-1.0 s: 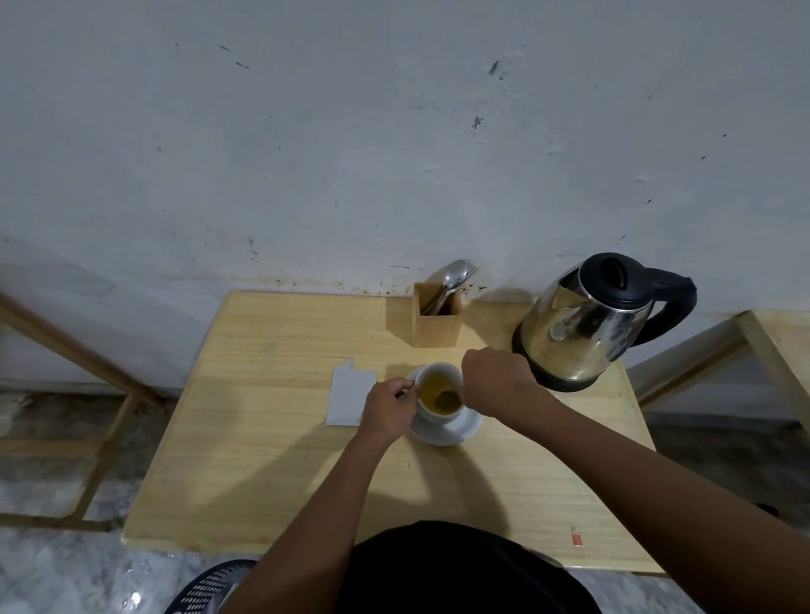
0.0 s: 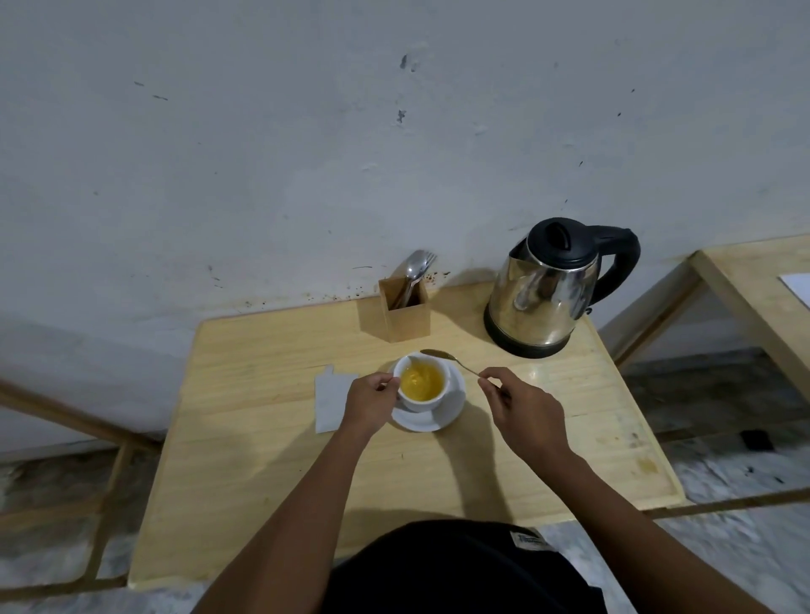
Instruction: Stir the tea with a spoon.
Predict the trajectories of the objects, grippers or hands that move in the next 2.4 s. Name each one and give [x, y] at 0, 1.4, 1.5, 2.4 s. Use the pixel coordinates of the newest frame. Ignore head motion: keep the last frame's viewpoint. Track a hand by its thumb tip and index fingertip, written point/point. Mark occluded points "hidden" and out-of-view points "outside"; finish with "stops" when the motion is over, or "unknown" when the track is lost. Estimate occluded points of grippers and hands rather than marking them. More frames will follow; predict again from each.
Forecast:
metal teaspoon: [463, 367] [508, 368] [505, 370] [488, 374]
right hand: [486, 381]/[486, 377] [531, 387]/[518, 388] [527, 387]/[515, 391] [498, 397]/[494, 391]

